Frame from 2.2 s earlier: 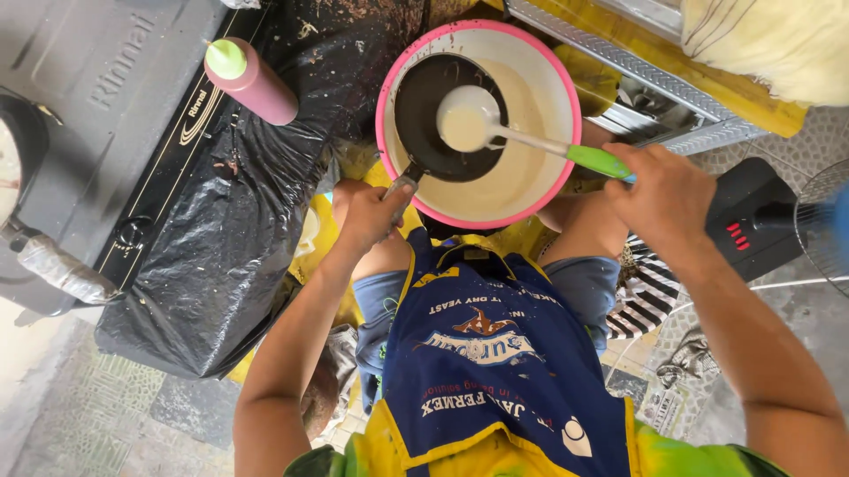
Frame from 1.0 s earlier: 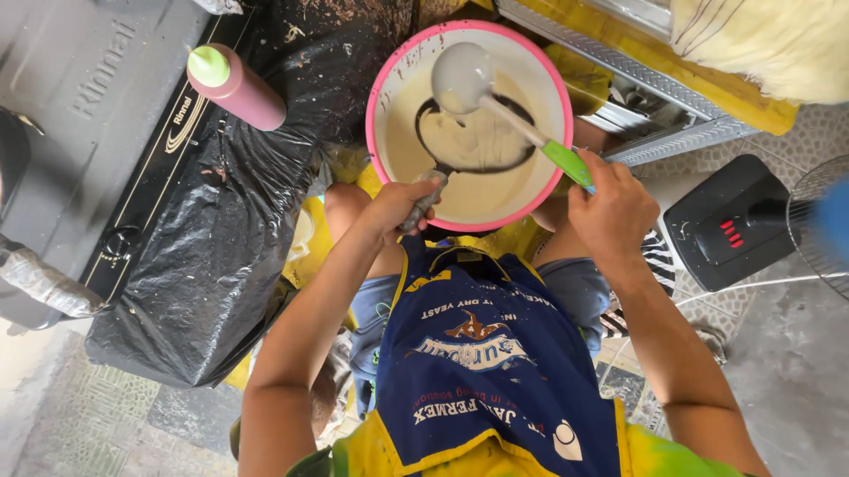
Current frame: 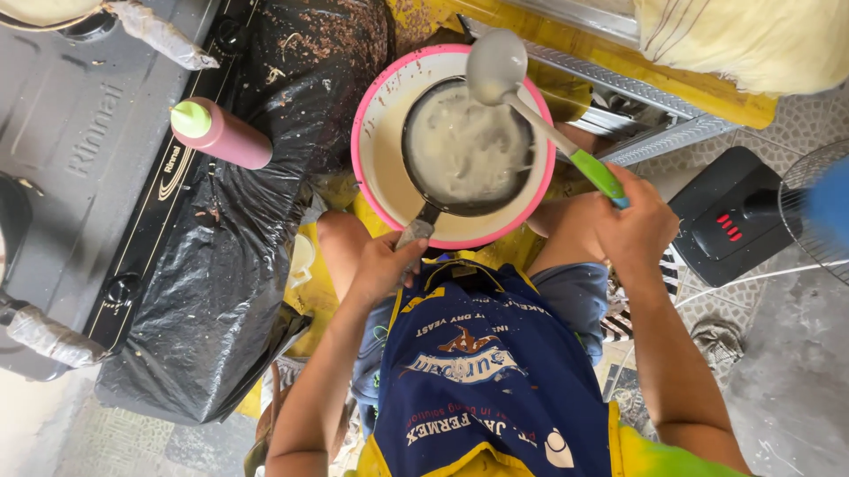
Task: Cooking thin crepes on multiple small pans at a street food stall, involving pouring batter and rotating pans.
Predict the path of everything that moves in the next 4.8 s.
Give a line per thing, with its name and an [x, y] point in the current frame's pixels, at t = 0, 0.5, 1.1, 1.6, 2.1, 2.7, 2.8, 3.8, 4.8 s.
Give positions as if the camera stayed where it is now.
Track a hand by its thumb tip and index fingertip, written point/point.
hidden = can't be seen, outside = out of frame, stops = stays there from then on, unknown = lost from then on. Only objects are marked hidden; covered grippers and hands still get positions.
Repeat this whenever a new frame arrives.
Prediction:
small black frying pan with wrapped handle: [467, 146] [458, 163] [460, 141] [424, 141] outside outside stops
small black frying pan with wrapped handle: [50, 9] [50, 9] outside outside outside outside outside outside [168, 227]
ladle with green handle: [544, 129] [513, 204] [503, 219] [520, 224] stops
squeeze bottle with light green cap: [223, 134] [223, 134] [223, 134] [223, 134] [223, 134] [223, 134] [223, 134] [223, 134] [290, 80]
thin crepe with chocolate stripes: [50, 8] hidden hidden outside outside outside outside outside hidden
left hand: [426, 241]/[417, 250] [385, 242]/[373, 225] [390, 232]/[372, 222] [375, 215]/[381, 221] [157, 12]/[185, 24] [147, 8]/[195, 14] [181, 19]/[234, 23] [406, 171]/[419, 170] [281, 319]/[297, 335]
right hand: [598, 195]/[608, 167] [548, 230]/[536, 212] [503, 216]/[505, 194] [98, 2]/[126, 36] outside [692, 56]/[691, 50] [711, 36]/[731, 18] outside [277, 80]/[295, 34]

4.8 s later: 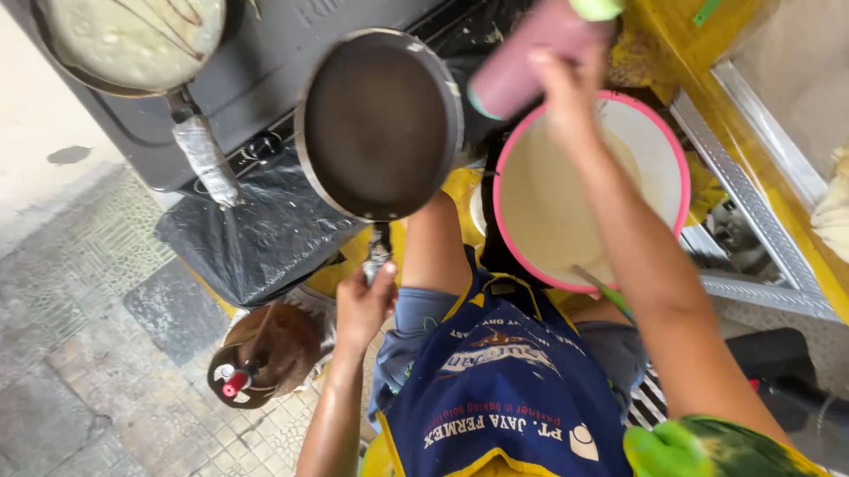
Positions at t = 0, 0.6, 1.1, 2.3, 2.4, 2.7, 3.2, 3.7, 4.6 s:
small black frying pan with wrapped handle: [379, 125] [609, 238] [598, 219] [587, 188] [594, 192] [592, 183] [571, 180] [600, 177] [612, 139]
ladle with green handle: [604, 290] [604, 290] [604, 290] [604, 290] [604, 290] [604, 290] [653, 253] [675, 248] [701, 232]
squeeze bottle with light green cap: [537, 56] [673, 291] [708, 250] [471, 65] stops
left hand: [392, 261]/[392, 283] [538, 299]/[521, 314] [520, 291]/[506, 309] [504, 283]/[494, 298] [514, 277]/[505, 292] [515, 276]/[505, 291] [499, 256]/[470, 260] [533, 228]/[510, 246] [557, 235]/[555, 256]
right hand: [525, 48]/[568, 19] [635, 295]/[667, 267] [663, 238]/[704, 217] [720, 377]/[738, 367] [681, 400]/[696, 377] [674, 321]/[705, 294] [676, 277]/[674, 278] [721, 310]/[731, 278] [740, 314]/[741, 284]

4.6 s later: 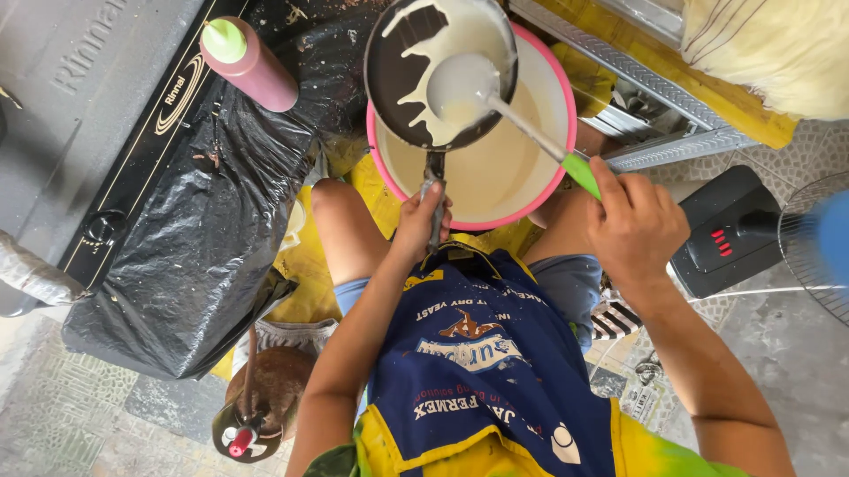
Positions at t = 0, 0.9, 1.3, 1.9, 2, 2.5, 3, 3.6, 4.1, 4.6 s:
small black frying pan with wrapped handle: [440, 70] [505, 128] [528, 123] [479, 120] [474, 128] [469, 116] [466, 118] [226, 128] outside hidden
small black frying pan with wrapped handle: hidden hidden hidden hidden hidden outside outside [13, 70] outside outside
ladle with green handle: [528, 130] [586, 136] [522, 141] [540, 178] [525, 192] [518, 207] [523, 211] [528, 215] stops
left hand: [437, 185]/[448, 205] [460, 225]/[457, 241] [473, 229]/[473, 247] [403, 205]/[381, 205] [403, 204]/[384, 199] [386, 211]/[386, 208] [392, 203]/[388, 207] [148, 221]/[183, 238] outside/[43, 227] [291, 239]/[260, 249]
right hand: [609, 190]/[593, 162] [627, 208]/[637, 175] [576, 201]/[582, 170] [571, 209]/[568, 191] [558, 219]/[551, 202] [527, 225]/[532, 206] [153, 293]/[142, 249] outside [552, 151]/[483, 119] [781, 31]/outside

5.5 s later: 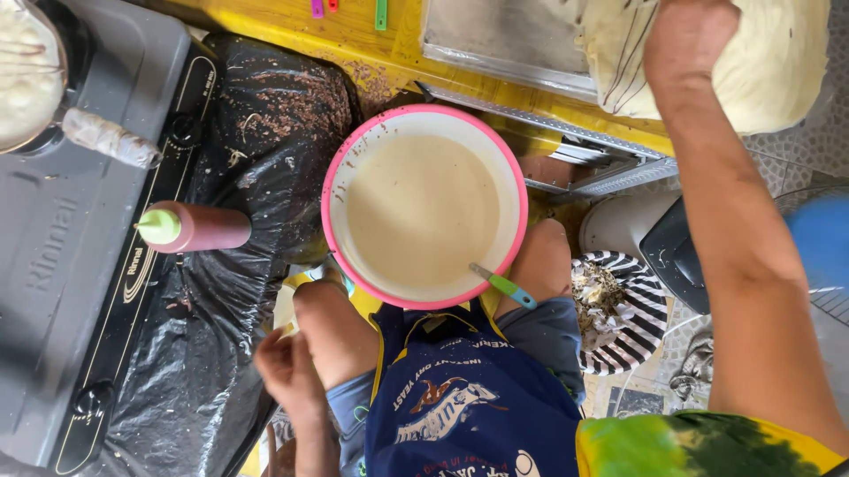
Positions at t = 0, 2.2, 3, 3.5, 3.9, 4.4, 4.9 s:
small black frying pan with wrapped handle: hidden hidden outside [125, 350] [413, 254] [424, 251] [204, 298]
squeeze bottle with light green cap: [195, 227] [195, 227] [195, 227] [234, 212] [445, 234] [512, 305] [261, 190]
thin crepe with chocolate stripes: [630, 40] outside hidden hidden hidden hidden hidden
right hand: [679, 19]/[672, 34] outside [458, 128]/[452, 111] [222, 231]/[221, 172] [451, 274]/[459, 224] [491, 315]/[501, 266] [261, 221]/[268, 159]

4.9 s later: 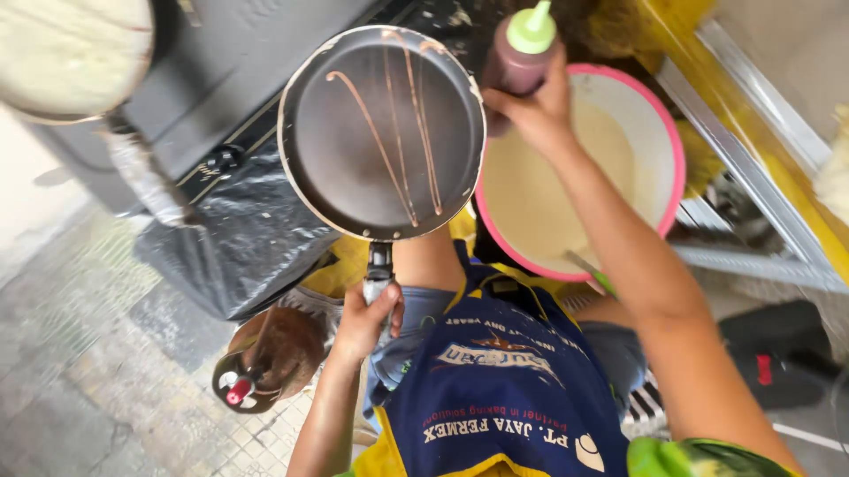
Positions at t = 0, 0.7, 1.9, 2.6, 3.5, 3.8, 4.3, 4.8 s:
small black frying pan with wrapped handle: [382, 133] [608, 186] [620, 179] [630, 150] [666, 223] [703, 226] [727, 216] [669, 189]
ladle with green handle: [593, 273] [593, 273] [697, 254] [707, 179] [670, 222] [696, 226] [699, 241] [662, 245]
squeeze bottle with light green cap: [519, 64] [430, 52] stops
left hand: [398, 288]/[399, 303] [486, 300]/[473, 312] [495, 226]/[462, 214] [516, 200]/[509, 225] [568, 244]/[544, 255] [558, 271]/[535, 274] [566, 278]/[553, 284] [515, 256]/[480, 247]
right hand: [486, 93]/[537, 39] [710, 246]/[716, 244] [767, 312]/[758, 289] [748, 264]/[766, 234] [700, 296]/[715, 273] [708, 307]/[730, 284] [725, 330]/[750, 304] [689, 306]/[696, 291]

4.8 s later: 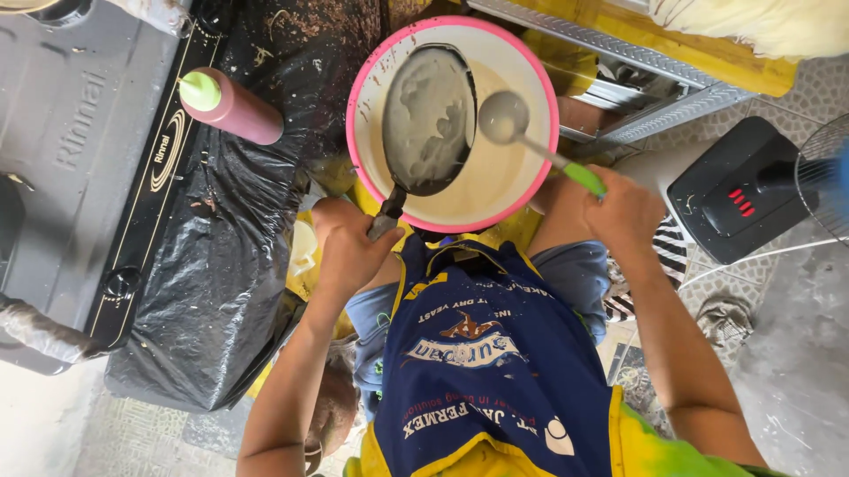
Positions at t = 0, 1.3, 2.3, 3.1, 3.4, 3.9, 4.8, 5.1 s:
small black frying pan with wrapped handle: [26, 4] hidden outside outside outside [153, 18] [416, 167] [464, 155]
small black frying pan with wrapped handle: [428, 119] [394, 123] outside hidden hidden outside hidden hidden
ladle with green handle: [541, 151] [525, 203] stops
squeeze bottle with light green cap: [231, 107] [231, 107] [231, 107] [231, 107] [231, 107] [317, 131] [484, 176] [541, 188]
left hand: [403, 232]/[375, 240] [416, 210]/[403, 219] [63, 16]/[108, 35] [263, 215]/[307, 246] [295, 205]/[327, 231] [386, 190]/[359, 166] [398, 265]/[393, 282] [435, 256]/[431, 259]
right hand: [591, 192]/[595, 175] [285, 34]/[323, 65] outside [754, 1]/outside outside [374, 141]/[368, 178] [452, 205]/[472, 150] [502, 211]/[526, 162]

